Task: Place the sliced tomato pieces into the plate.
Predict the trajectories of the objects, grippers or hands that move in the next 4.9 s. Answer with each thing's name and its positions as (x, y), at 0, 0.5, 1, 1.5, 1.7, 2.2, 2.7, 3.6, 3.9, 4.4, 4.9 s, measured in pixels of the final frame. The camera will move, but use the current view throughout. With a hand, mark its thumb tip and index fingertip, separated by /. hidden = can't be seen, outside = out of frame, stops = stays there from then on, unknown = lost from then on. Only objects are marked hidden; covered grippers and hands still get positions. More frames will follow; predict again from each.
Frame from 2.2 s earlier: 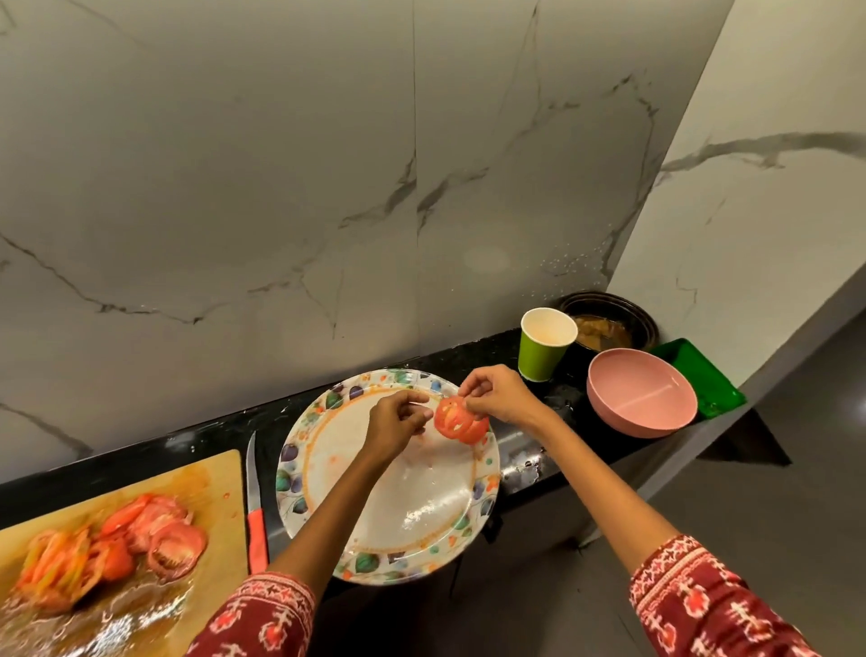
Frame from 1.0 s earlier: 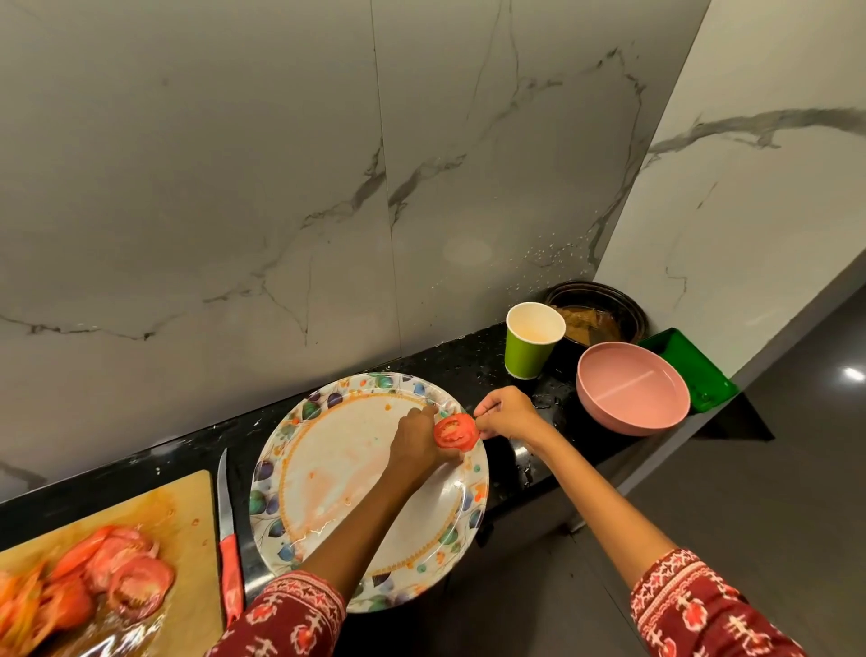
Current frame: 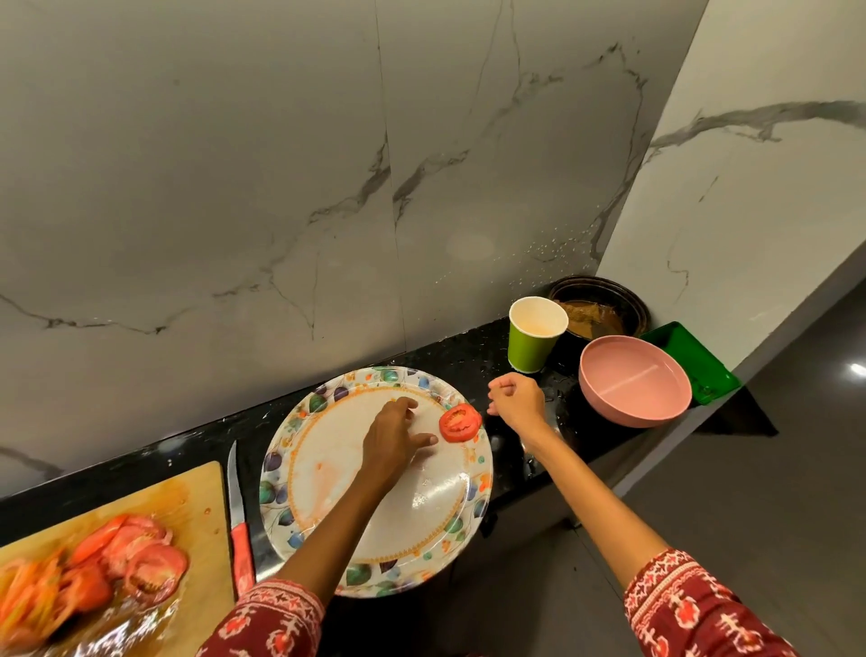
fleshy tomato slice: (156, 572) (153, 573) (151, 574) (3, 587) outside outside (66, 504) (386, 438) (423, 420) (451, 419) (446, 423)
hollow tomato ring: hidden hidden hidden hidden (48, 564) (73, 534) (142, 498) (451, 422) (457, 422) hidden hidden
left hand: (437, 434)/(417, 402) (191, 493)/(187, 473) outside (5, 582)/(7, 551) outside outside (53, 513)/(54, 507) (366, 438)/(370, 432) (406, 419)/(409, 414) (460, 434)/(442, 405) (448, 432)/(438, 404)
right hand: (499, 391)/(492, 389) (312, 434)/(309, 434) (165, 565)/(163, 537) (18, 569)/(18, 553) outside (91, 535)/(93, 512) (155, 483)/(161, 479) (458, 415)/(455, 409) (468, 381)/(473, 387) (478, 418)/(475, 411) (480, 419)/(477, 415)

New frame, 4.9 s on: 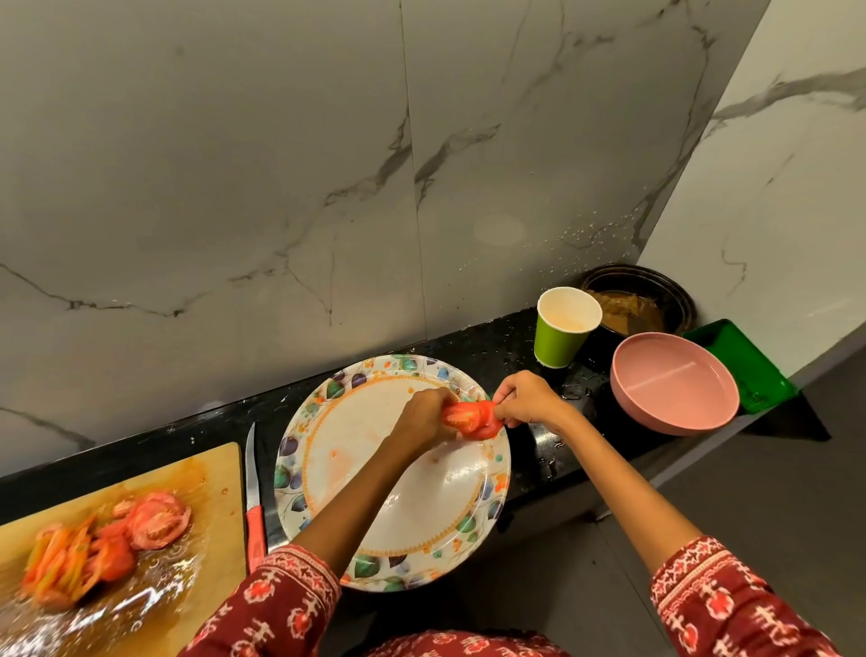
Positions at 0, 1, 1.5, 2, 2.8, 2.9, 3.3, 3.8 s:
hollow tomato ring: hidden (477, 413) (484, 397) (478, 404) (480, 410) stops
left hand: (465, 427)/(457, 397) (460, 438)/(441, 389) (460, 432)/(441, 387) (462, 435)/(440, 390) (473, 422)/(464, 397) (475, 423)/(466, 397) (479, 437)/(463, 393) (481, 440)/(460, 381)
right hand: (500, 416)/(497, 411) (473, 429)/(461, 388) (491, 397)/(481, 377) (482, 399)/(477, 383) (508, 417)/(487, 402) (505, 418)/(486, 401) (490, 433)/(475, 390) (501, 407)/(492, 383)

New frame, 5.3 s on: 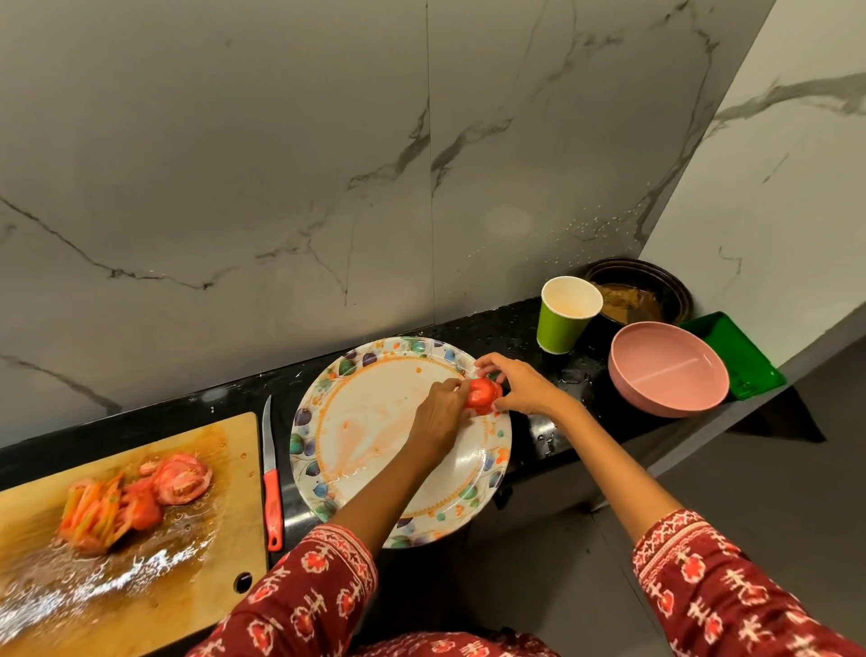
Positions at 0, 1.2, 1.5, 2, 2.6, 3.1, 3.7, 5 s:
thin ragged tomato slice: hidden hidden hidden hidden hidden hidden (60, 492) (300, 421)
thin tomato slice: hidden hidden hidden hidden hidden hidden (181, 476) (411, 387)
left hand: (477, 407)/(471, 373) (146, 477)/(134, 453) (44, 540)/(30, 514) (41, 531)/(40, 503) (61, 507)/(67, 481) (70, 504)/(76, 474) (45, 501)/(49, 478) (288, 416)/(295, 409)
right hand: (493, 409)/(476, 368) (287, 408)/(282, 400) (180, 466)/(170, 447) (172, 465)/(171, 454) (165, 473)/(147, 455) (131, 480)/(134, 470) (193, 468)/(187, 458) (417, 385)/(413, 378)

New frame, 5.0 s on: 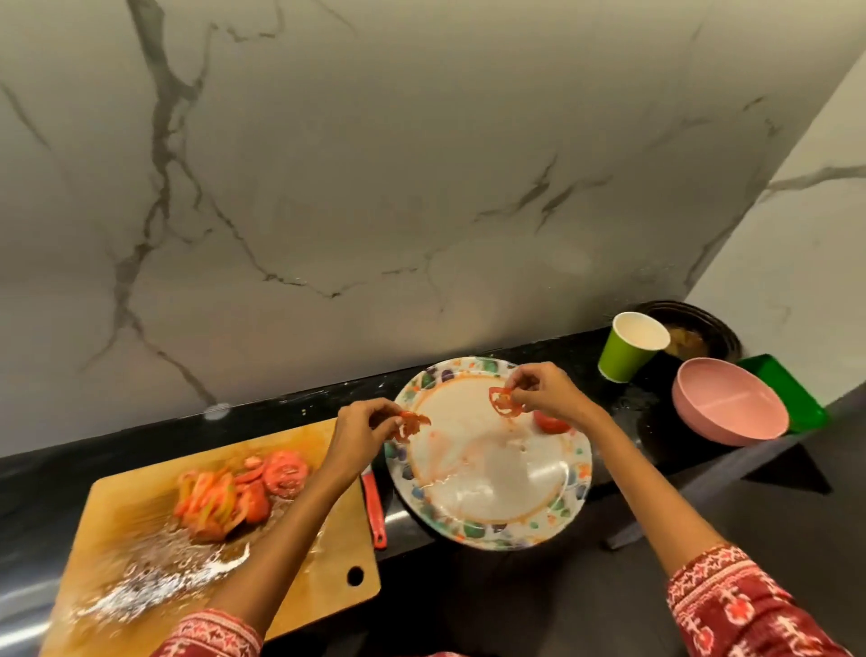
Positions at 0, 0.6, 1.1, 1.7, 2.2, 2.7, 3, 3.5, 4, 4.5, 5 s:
hollow tomato ring: hidden hidden hidden hidden hidden hidden hidden hidden (551, 420) (549, 413) (484, 422)
thin ragged tomato slice: (410, 424) (501, 414) (553, 404) (555, 409) (556, 409) (550, 409) (553, 411) (542, 430) (533, 459) stops
thin tomato slice: (506, 401) (550, 414) (559, 414) hidden hidden hidden hidden hidden hidden hidden hidden
left hand: (399, 419)/(406, 413) (487, 406)/(489, 402) (537, 391)/(536, 387) (555, 426)/(540, 388) (546, 425)/(536, 387) (530, 416)/(526, 394) (534, 419)/(529, 400) (535, 429)/(526, 420) (521, 441)/(514, 431) (539, 415)/(536, 406) (481, 418)/(475, 414)
right hand: (514, 399)/(508, 393) (558, 405)/(555, 401) (574, 388)/(572, 388) (574, 394)/(573, 396) (577, 397)/(576, 399) (563, 415)/(556, 400) (569, 411)/(558, 396) (560, 421)/(555, 416) (559, 414)/(553, 400) (546, 417)/(541, 409) (550, 389)/(534, 383)

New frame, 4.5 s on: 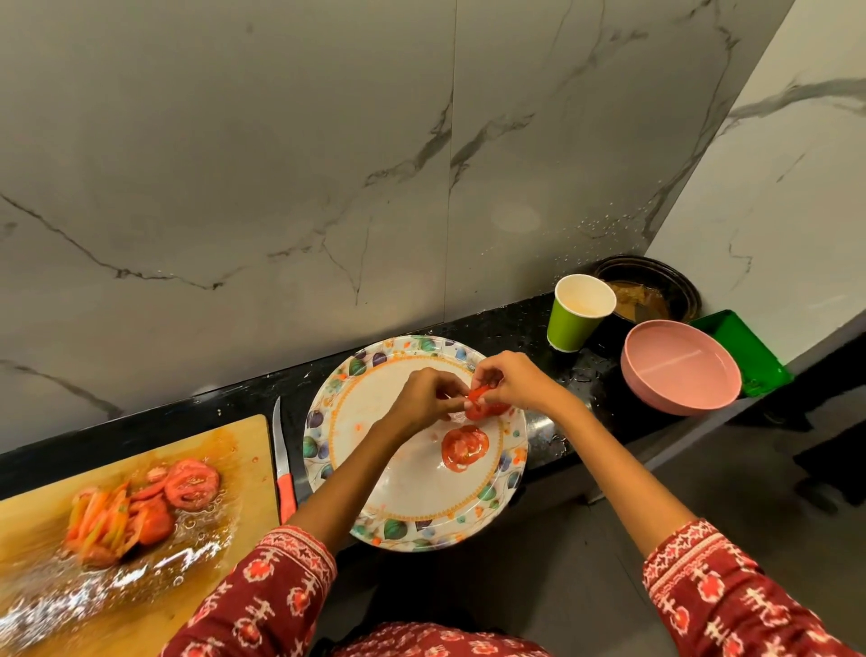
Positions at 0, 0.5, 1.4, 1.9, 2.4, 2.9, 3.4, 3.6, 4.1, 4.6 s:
fleshy tomato slice: hidden (489, 399) (483, 405) (418, 398) (388, 413) (476, 398) (460, 409) (452, 409) stops
hollow tomato ring: (482, 396) (399, 420) (373, 448) (306, 463) (303, 467) (399, 423) (439, 413) (435, 414) (433, 416) (444, 411)
thin ragged tomato slice: (464, 447) (464, 447) (464, 447) (464, 447) (464, 447) (464, 447) (464, 447) (464, 447) (462, 453) (482, 390)
left hand: (468, 400)/(468, 388) (407, 407)/(403, 401) (384, 423)/(379, 421) (327, 438)/(317, 445) (326, 439)/(311, 434) (404, 396)/(408, 390) (444, 395)/(442, 385) (439, 397)/(439, 387) (430, 395)/(435, 379) (437, 385)/(442, 371)
right hand: (478, 401)/(472, 392) (483, 369)/(466, 364) (486, 412)/(492, 382) (426, 386)/(422, 375) (404, 389)/(391, 386) (488, 381)/(480, 371) (470, 400)/(463, 393) (462, 401)/(457, 394) (467, 445)/(469, 436) (487, 385)/(489, 379)

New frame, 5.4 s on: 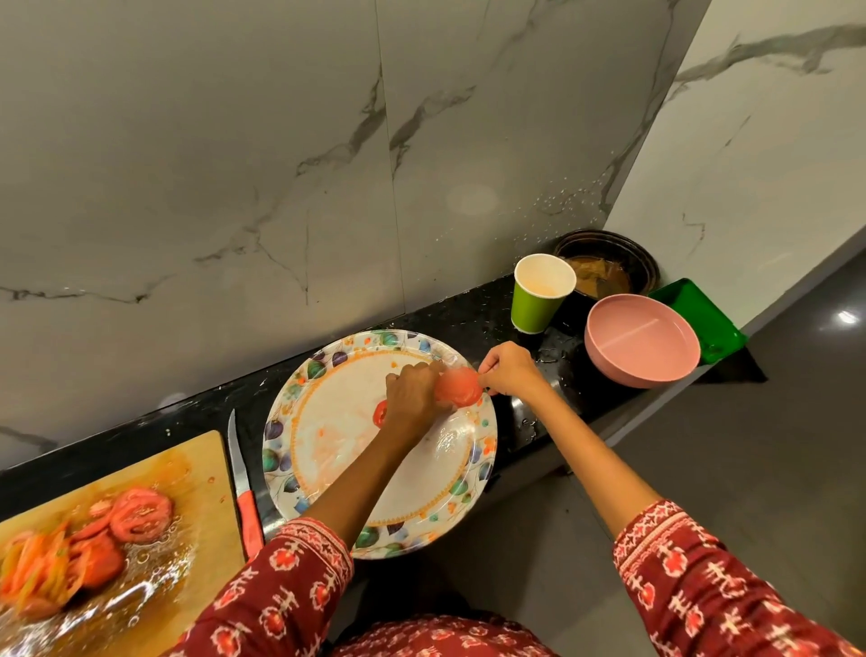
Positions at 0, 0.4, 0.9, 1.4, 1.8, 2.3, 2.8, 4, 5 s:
hollow tomato ring: (383, 413) (383, 413) (376, 429) (497, 393) (517, 378) (504, 376) (503, 375) (459, 404) (443, 390)
thin ragged tomato slice: (457, 386) (462, 389) (462, 389) (457, 390) (469, 388) (442, 395) hidden (409, 408) (409, 409)
left hand: (462, 398)/(445, 361) (434, 376)/(417, 357) (339, 387)/(341, 374) (462, 408)/(450, 364) (478, 411)/(466, 360) (453, 414)/(444, 370) (467, 410)/(461, 376) (431, 419)/(412, 374) (428, 415)/(411, 372)
right hand: (482, 382)/(482, 384) (488, 375)/(486, 378) (392, 415)/(398, 401) (506, 376)/(512, 378) (514, 369)/(519, 369) (496, 374)/(499, 372) (500, 369)/(503, 367) (457, 403)/(448, 366) (461, 365)/(461, 361)

